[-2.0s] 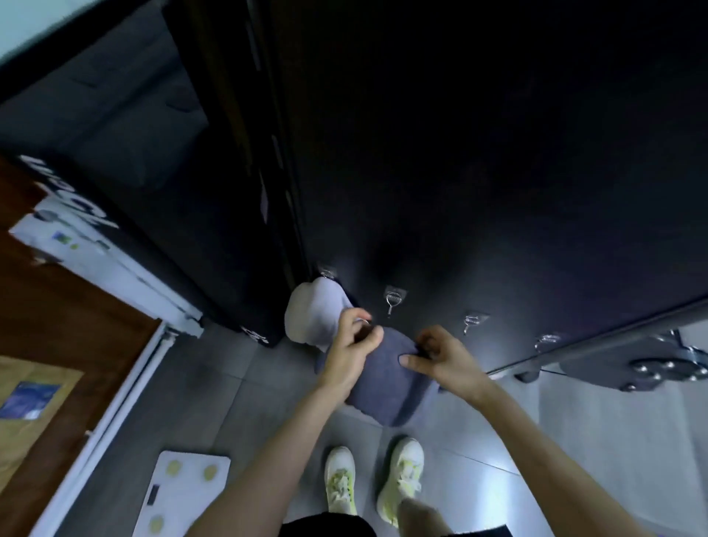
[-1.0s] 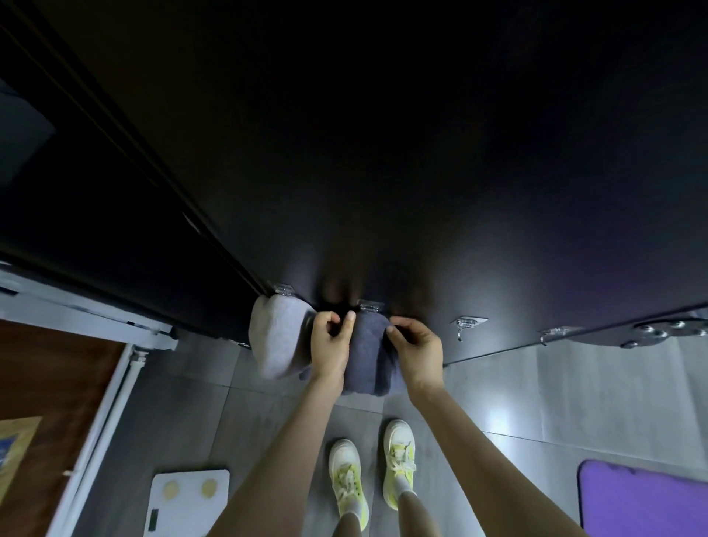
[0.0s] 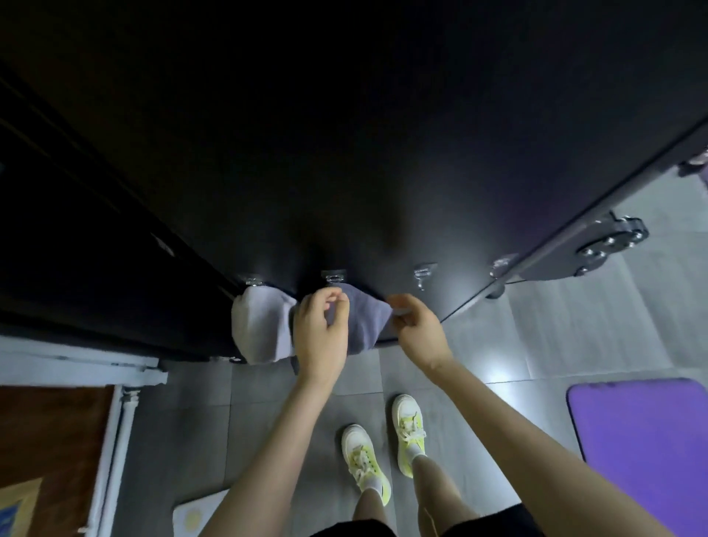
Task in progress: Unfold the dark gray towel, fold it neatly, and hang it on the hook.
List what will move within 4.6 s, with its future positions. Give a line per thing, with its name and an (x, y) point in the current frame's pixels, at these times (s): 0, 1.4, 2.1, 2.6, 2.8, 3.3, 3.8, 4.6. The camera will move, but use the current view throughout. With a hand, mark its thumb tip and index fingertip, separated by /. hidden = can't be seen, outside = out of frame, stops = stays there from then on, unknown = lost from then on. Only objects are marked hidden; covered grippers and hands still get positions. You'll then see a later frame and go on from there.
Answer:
left hand: (340, 297)/(343, 293) outside outside outside outside unknown
right hand: (398, 318)/(385, 301) outside outside outside outside outside outside outside

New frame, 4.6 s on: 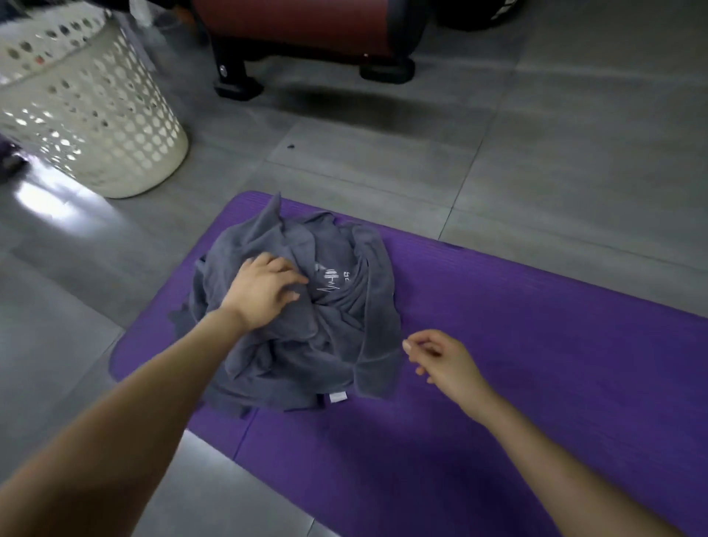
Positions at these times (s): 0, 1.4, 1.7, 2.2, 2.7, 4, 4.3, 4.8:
dark gray towel with white logo: (301, 310) outside outside outside outside hidden hidden outside
left hand: (293, 299)/(298, 284) outside outside outside outside unknown

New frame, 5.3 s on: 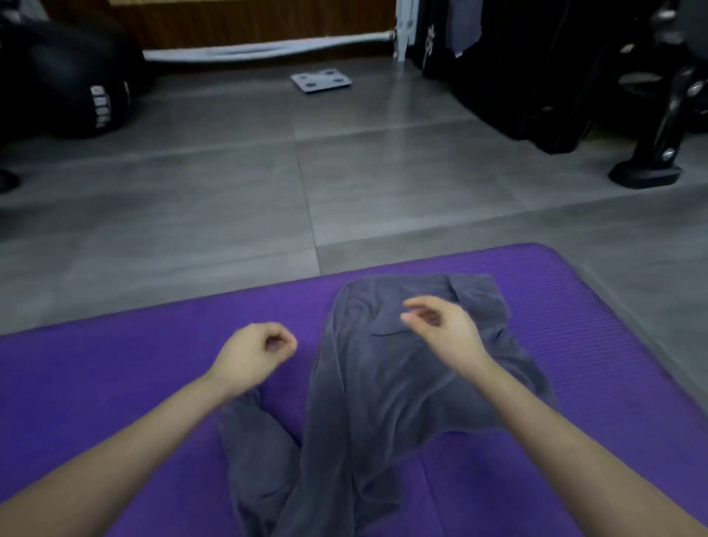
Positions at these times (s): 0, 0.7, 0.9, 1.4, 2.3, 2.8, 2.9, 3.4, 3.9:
dark gray towel with white logo: (371, 393) (368, 389) (361, 397) (336, 424) (275, 424) (56, 440) (135, 417) (253, 409) (258, 425)
left hand: (289, 349)/(295, 351) (262, 384)/(257, 391) (255, 378)/(248, 388) (231, 457)/(231, 456) (101, 388)/(99, 383) outside outside (49, 527)/(52, 517) outside
right hand: (400, 318)/(400, 309) (338, 536)/(316, 516) outside (250, 436)/(242, 437) (216, 323)/(220, 328) (7, 278)/(34, 286) (60, 273)/(75, 282) (207, 459)/(213, 454) (236, 526)/(250, 525)

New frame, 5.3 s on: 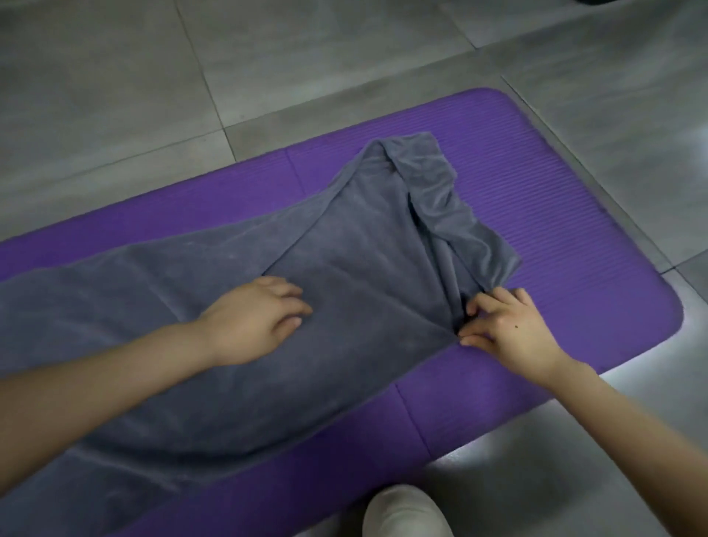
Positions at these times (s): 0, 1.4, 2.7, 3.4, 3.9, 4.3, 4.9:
dark gray towel with white logo: (188, 376) (268, 307) (274, 326) (274, 326) (315, 304) (287, 306) (260, 307)
left hand: (298, 320)/(300, 318) (385, 269)/(376, 251) (381, 268)/(373, 243) (228, 319)/(246, 299) outside outside outside
right hand: (458, 337)/(459, 335) (521, 230)/(529, 234) (471, 211)/(485, 195) (336, 294)/(343, 279) (75, 478)/(102, 462) (145, 531)/(137, 511) (55, 518)/(75, 504)

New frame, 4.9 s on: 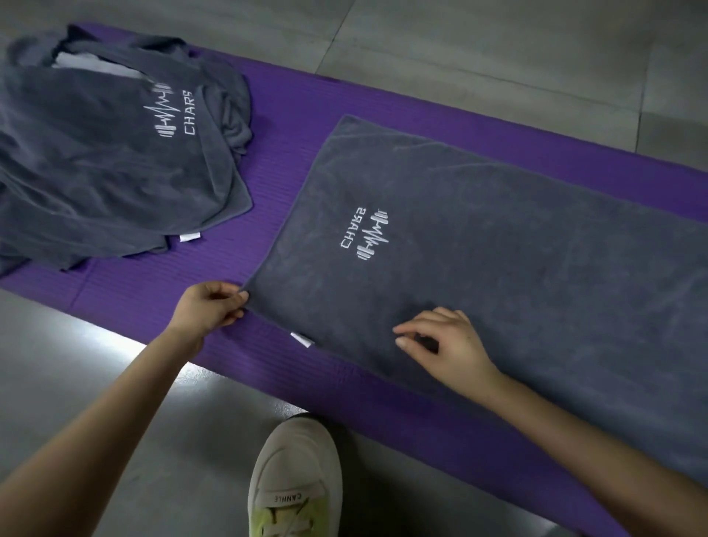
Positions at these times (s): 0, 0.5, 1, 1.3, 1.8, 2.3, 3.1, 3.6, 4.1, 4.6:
dark gray towel with white logo: (525, 288) (479, 305) (430, 295) (456, 294) (578, 323) outside (681, 378) (707, 388) outside outside
left hand: (245, 295)/(243, 296) (265, 267)/(259, 267) (271, 262)/(262, 255) (271, 256)/(273, 251) (372, 237)/(374, 224) outside outside outside outside outside
right hand: (397, 335)/(394, 332) (349, 156)/(359, 145) (334, 118)/(347, 119) (356, 112)/(367, 118) (568, 140)/(567, 134) outside outside outside outside outside

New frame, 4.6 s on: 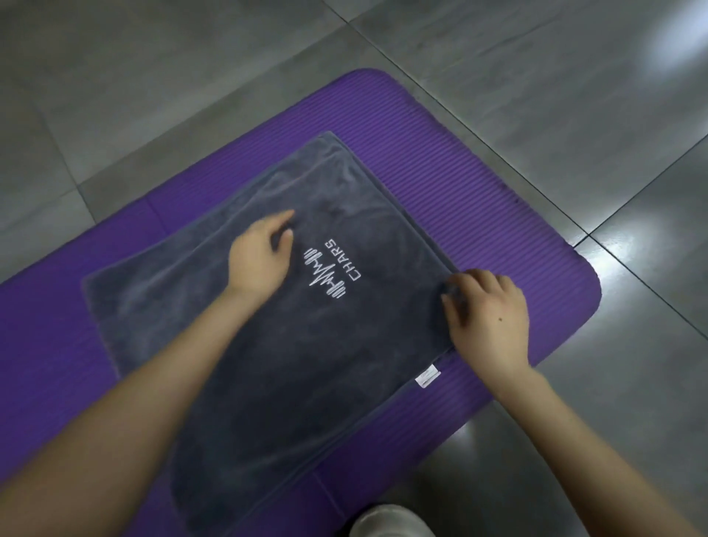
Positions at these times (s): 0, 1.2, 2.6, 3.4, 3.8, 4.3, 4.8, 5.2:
dark gray towel with white logo: (282, 332) (300, 321) (285, 322) (250, 351) (228, 357) (223, 375) (238, 355) (224, 358)
left hand: (287, 234)/(288, 214) (209, 216)/(201, 213) (245, 449)/(232, 414) (211, 406)/(223, 393) (171, 471)/(189, 461) (156, 388)/(155, 383) (188, 329)/(197, 340) (188, 328)/(198, 330)
right hand: (452, 293)/(454, 284) (310, 301)/(310, 268) (392, 335)/(394, 298) (322, 328)/(327, 308) (223, 479)/(223, 457) (133, 273)/(155, 255) (141, 238)/(143, 208) (137, 233)/(137, 233)

